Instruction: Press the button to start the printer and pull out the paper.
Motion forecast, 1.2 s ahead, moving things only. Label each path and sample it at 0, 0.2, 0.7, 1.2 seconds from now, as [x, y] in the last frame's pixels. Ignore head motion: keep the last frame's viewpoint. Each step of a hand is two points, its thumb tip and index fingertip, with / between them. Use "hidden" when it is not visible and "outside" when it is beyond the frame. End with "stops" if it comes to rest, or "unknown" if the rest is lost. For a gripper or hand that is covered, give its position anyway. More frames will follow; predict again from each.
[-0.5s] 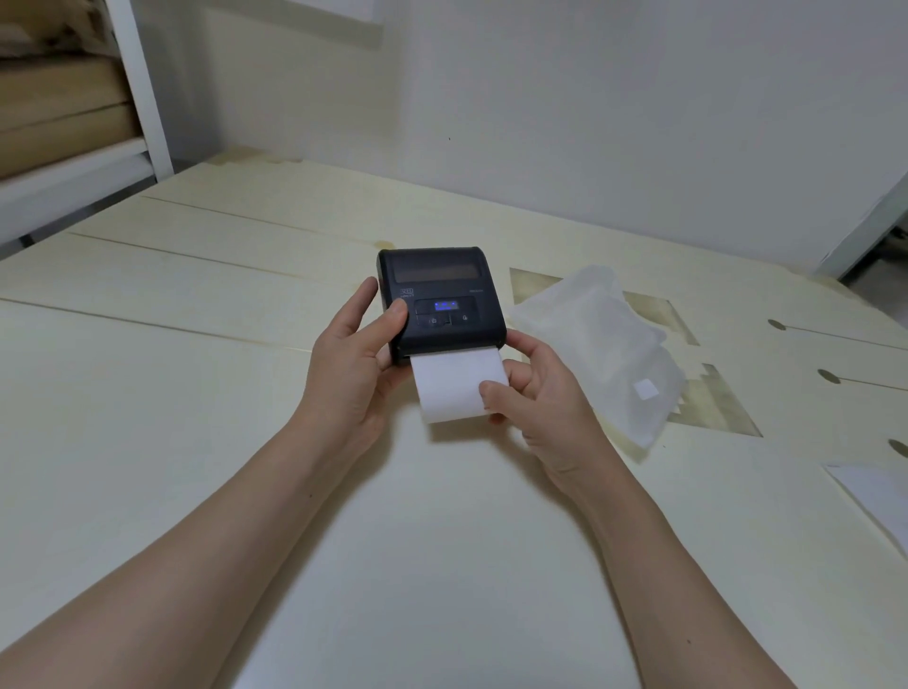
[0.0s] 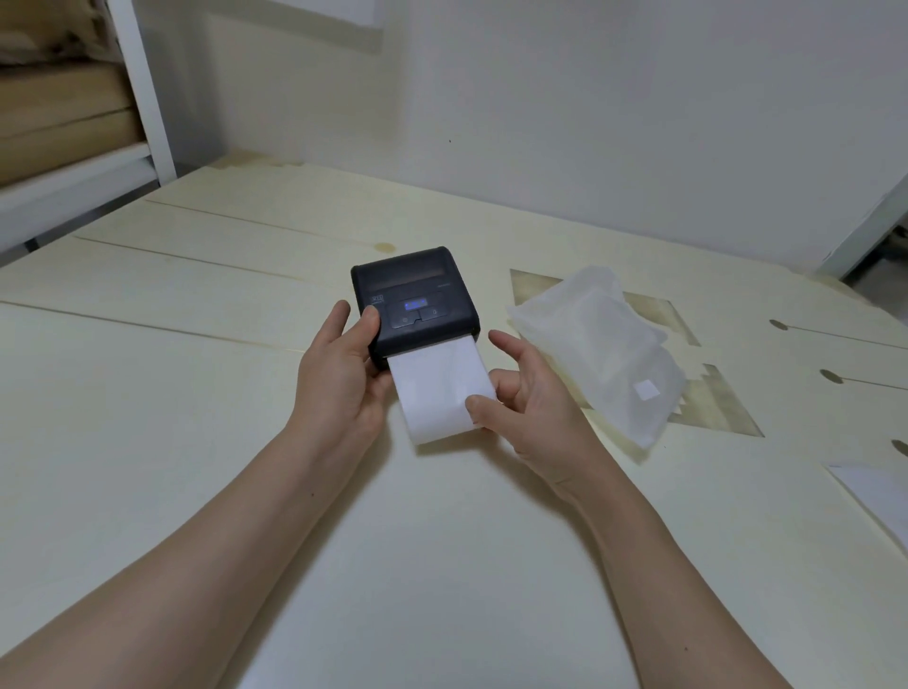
black portable printer: [414, 303] [406, 299] [387, 294] [433, 322]
white printer paper strip: [441, 389] [442, 393] [436, 378] [463, 418]
left hand: [381, 314]/[356, 303] [376, 311]/[347, 304] [362, 308]/[369, 291] [407, 315]/[387, 290]
right hand: [467, 399]/[488, 327] [472, 405]/[488, 326] [500, 360]/[501, 333] [499, 362]/[506, 339]

